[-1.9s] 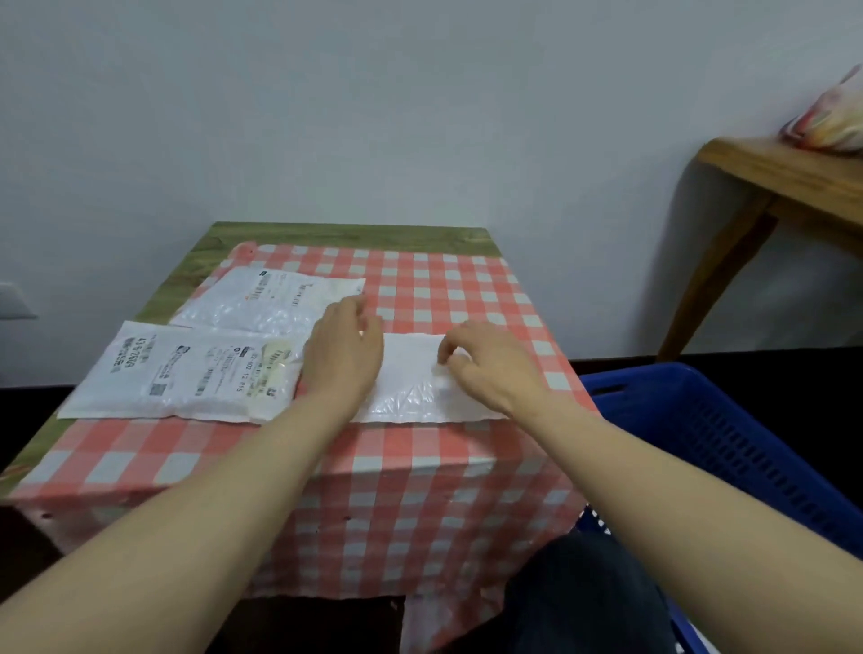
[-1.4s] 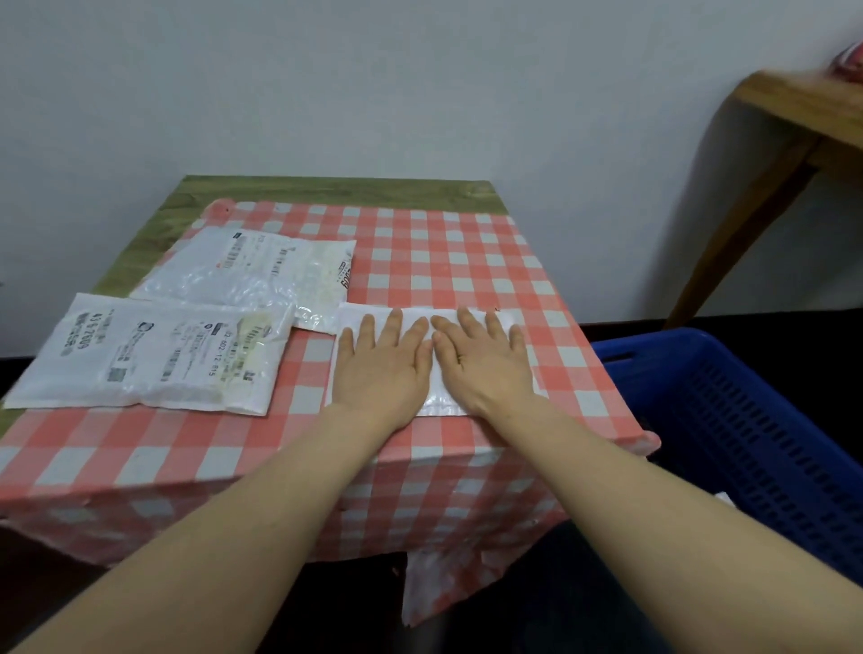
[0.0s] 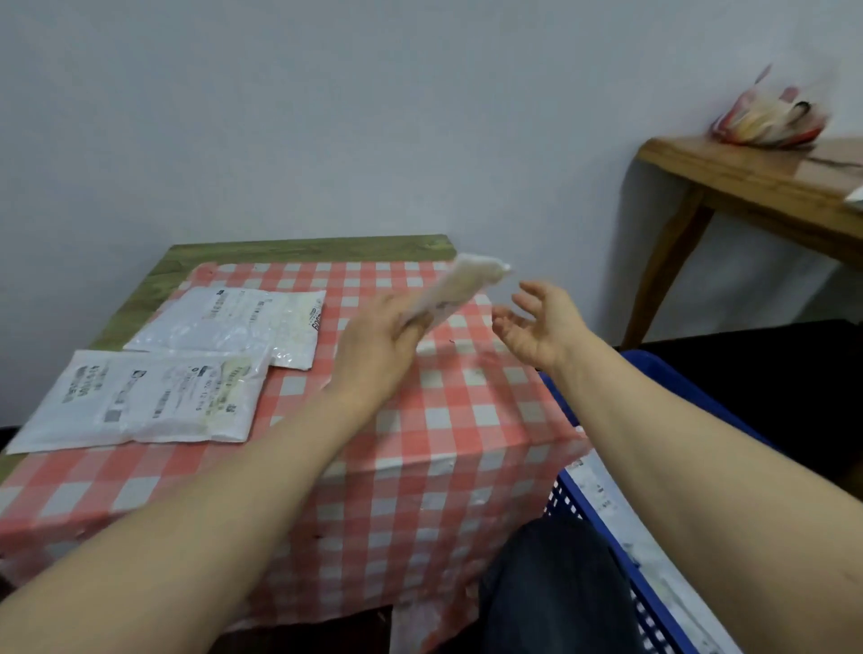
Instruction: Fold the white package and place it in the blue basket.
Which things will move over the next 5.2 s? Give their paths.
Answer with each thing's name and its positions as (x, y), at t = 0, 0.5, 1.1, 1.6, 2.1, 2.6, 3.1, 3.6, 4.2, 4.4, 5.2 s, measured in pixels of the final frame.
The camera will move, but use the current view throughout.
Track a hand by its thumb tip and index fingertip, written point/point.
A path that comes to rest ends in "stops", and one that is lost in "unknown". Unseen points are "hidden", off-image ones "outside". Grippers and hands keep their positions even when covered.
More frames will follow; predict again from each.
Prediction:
white padded mailer with barcode label: (452, 291) (640, 409) (742, 570) (660, 523) (579, 484) (572, 486) (594, 459) hidden hidden hidden hidden
white plastic mailer package: (236, 324) (236, 324) (236, 324) (236, 324) (236, 324) (236, 324) (236, 324) (236, 324) (236, 324) (257, 321) (373, 352)
left hand: (421, 313)/(425, 296) (592, 388)/(590, 385) (692, 482)/(695, 470) (628, 440)/(640, 446) (588, 381)/(583, 385) (580, 373)/(575, 375) (584, 315)/(577, 315) (406, 260)/(411, 264) (232, 326)/(213, 312) (282, 367)/(212, 318) (317, 373)/(292, 351)
right hand: (511, 292)/(502, 297) (652, 386)/(644, 379) (768, 557)/(756, 554) (690, 512)/(675, 503) (582, 445)/(576, 444) (571, 441)/(578, 441) (601, 357)/(589, 353) (462, 282)/(449, 279) (266, 326)/(309, 292) (275, 334)/(303, 317) (407, 346)/(418, 336)

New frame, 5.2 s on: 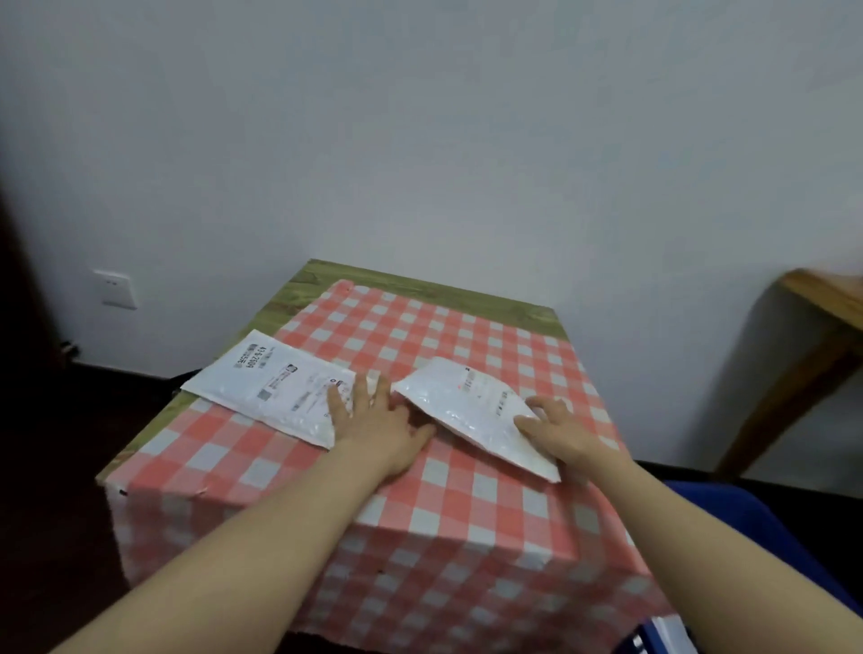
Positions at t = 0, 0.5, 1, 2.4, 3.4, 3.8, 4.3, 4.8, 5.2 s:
white plastic mailer package: (475, 411) (436, 353) (455, 343) (432, 428) (431, 429) (431, 431) (435, 431) (446, 378) (455, 406)
white mailer with QR code and bold print: (286, 387) (285, 338) (286, 324) (292, 333) stops
left hand: (432, 421)/(408, 391) (405, 360)/(386, 333) (374, 297)/(379, 300) (430, 413)/(424, 379) (429, 423)/(426, 402) (429, 425)/(426, 396) (447, 471)/(435, 403) (437, 343)/(432, 339) (431, 365)/(424, 359)
right hand: (518, 420)/(526, 410) (472, 355)/(477, 343) (499, 334)/(494, 321) (448, 415)/(452, 391) (445, 425)/(442, 407) (443, 428)/(446, 402) (439, 478)/(444, 409) (500, 373)/(490, 365) (474, 370)/(494, 392)

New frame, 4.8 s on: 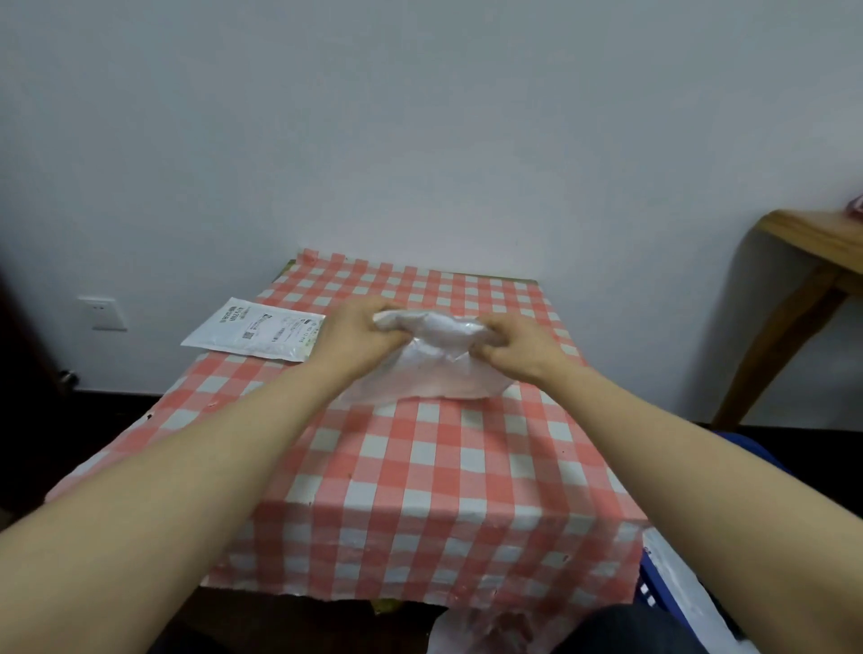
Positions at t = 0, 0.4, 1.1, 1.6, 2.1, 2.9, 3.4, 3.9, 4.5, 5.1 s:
white plastic mailer package: (429, 359) (439, 386) (431, 427) (435, 448) (432, 437) (424, 404) (429, 408) (427, 408) (429, 406) (431, 416)
left hand: (409, 324)/(404, 321) (406, 346)/(400, 342) (418, 442)/(413, 407) (422, 445)/(409, 396) (418, 438)/(412, 386) (423, 420)/(424, 370) (421, 422)/(423, 402) (418, 428)/(420, 394) (418, 429)/(419, 396) (414, 409)/(412, 368)
right hand: (475, 347)/(466, 340) (448, 346)/(471, 365) (426, 421)/(443, 414) (427, 427)/(428, 388) (426, 439)/(436, 390) (465, 401)/(455, 371) (467, 414)/(467, 416) (451, 423)/(445, 400) (450, 427)/(445, 402) (432, 393)/(427, 375)

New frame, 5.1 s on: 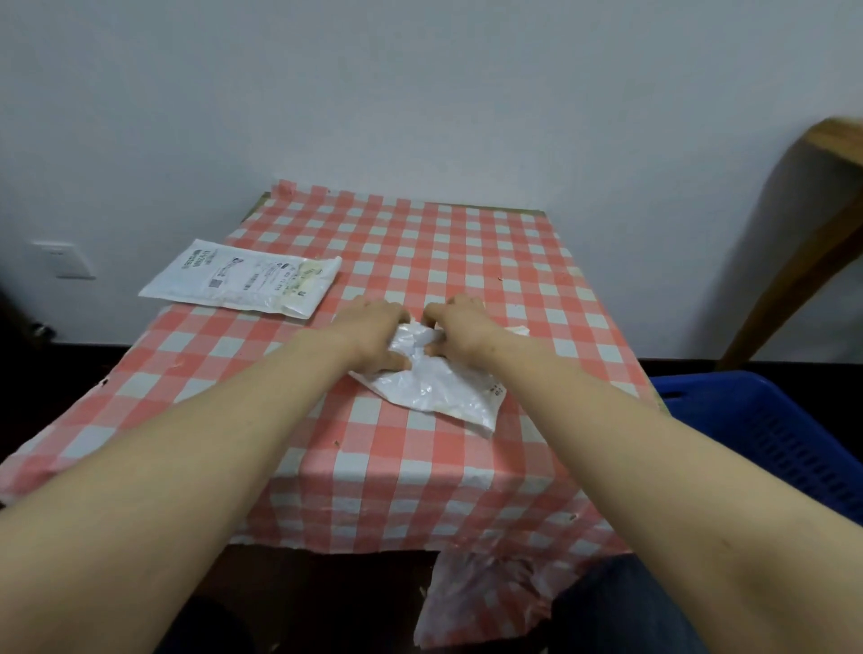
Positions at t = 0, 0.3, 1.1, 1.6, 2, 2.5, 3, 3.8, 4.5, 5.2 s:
white plastic mailer package: (429, 367) (431, 364) (423, 357) (428, 359) (430, 361) (431, 358) (431, 357) (423, 349) stops
left hand: (409, 360)/(406, 314) (410, 360)/(408, 312) (429, 385)/(423, 347) (435, 396)/(433, 355) (441, 394)/(434, 356) (445, 356)/(439, 349) (425, 363)/(420, 330) (413, 334)/(417, 303) (415, 336)/(417, 307) (418, 318)/(415, 291)
right hand: (429, 342)/(423, 321) (435, 338)/(430, 322) (441, 382)/(450, 355) (456, 387)/(463, 360) (461, 380)/(463, 358) (499, 340)/(495, 337) (480, 369)/(474, 363) (433, 331)/(434, 303) (433, 335)/(434, 310) (449, 321)/(450, 292)

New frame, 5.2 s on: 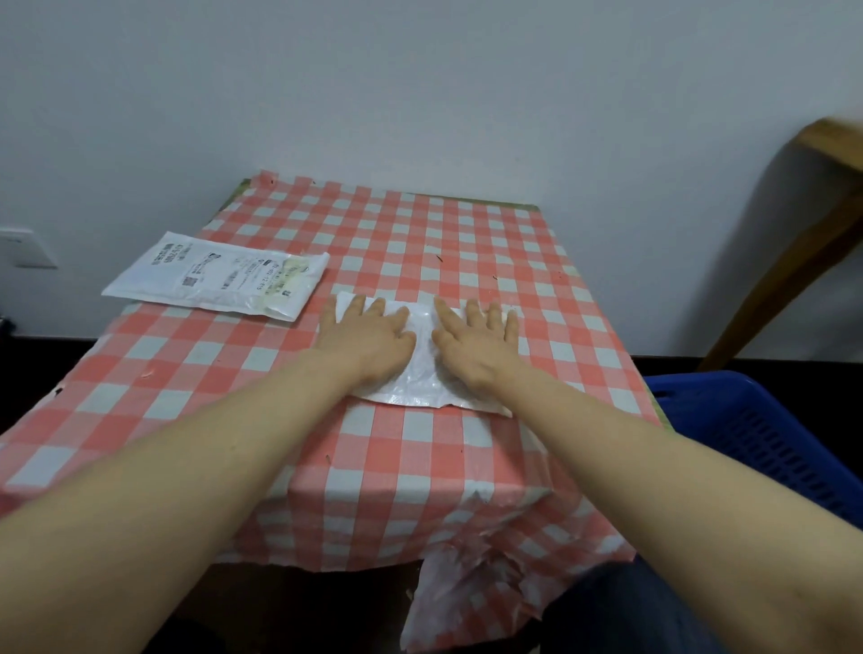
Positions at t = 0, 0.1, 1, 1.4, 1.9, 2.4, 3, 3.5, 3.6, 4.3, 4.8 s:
white plastic mailer package: (421, 353) (422, 354) (417, 357) (405, 329) (401, 380) (403, 382) stops
left hand: (409, 322)/(406, 293) (420, 316)/(412, 284) (417, 331)/(408, 299) (394, 287)/(393, 218) (409, 419)/(417, 397) (398, 362)/(394, 323) (401, 365)/(393, 332) (374, 358)/(367, 323) (374, 357)/(368, 322) (395, 345)/(388, 314) (408, 362)/(402, 330)
right hand: (442, 326)/(443, 295) (446, 318)/(451, 288) (439, 335)/(438, 306) (460, 275)/(447, 284) (453, 396)/(434, 395) (412, 357)/(406, 324) (412, 357)/(407, 331) (385, 384)/(399, 340) (386, 382)/(399, 340) (427, 342)/(424, 312) (426, 352)/(430, 325)

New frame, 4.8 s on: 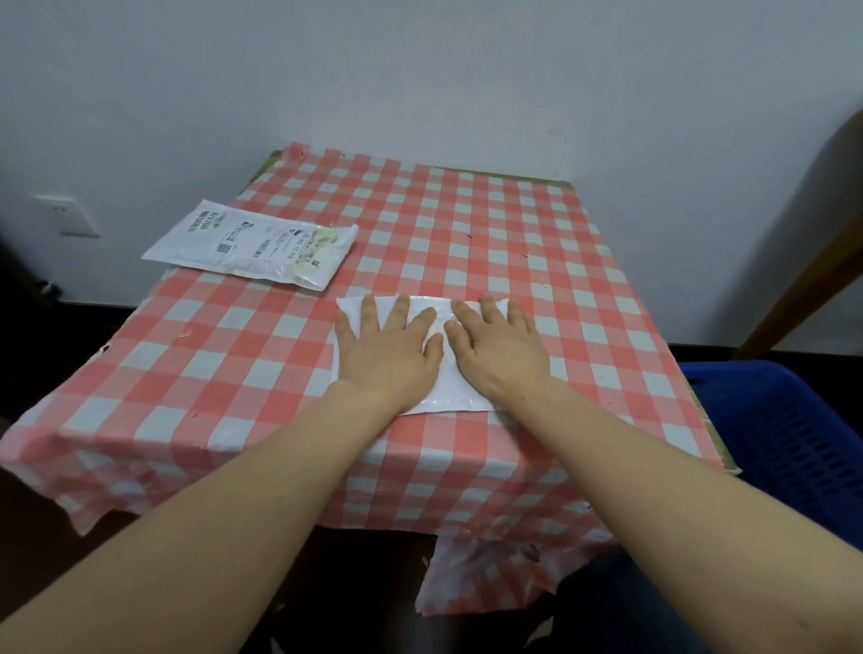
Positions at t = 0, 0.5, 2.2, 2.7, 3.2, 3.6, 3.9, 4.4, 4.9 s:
white plastic mailer package: (434, 355) (439, 355) (729, 480) (707, 480) (686, 481) (686, 481) hidden hidden hidden
white mailer with QR code and bold print: (255, 245) (255, 245) (255, 245) (255, 245) (255, 245) (255, 245) (255, 245) (281, 251) (328, 230)
left hand: (436, 331)/(430, 300) (439, 332)/(427, 294) (760, 412)/(732, 402) (719, 387)/(707, 388) (756, 369)/(729, 366) (696, 294)/(706, 304) (496, 250)/(500, 254) (212, 257)/(204, 234) (230, 227)/(177, 220)
right hand: (454, 322)/(458, 297) (466, 313)/(463, 292) (767, 514)/(768, 498) unknown

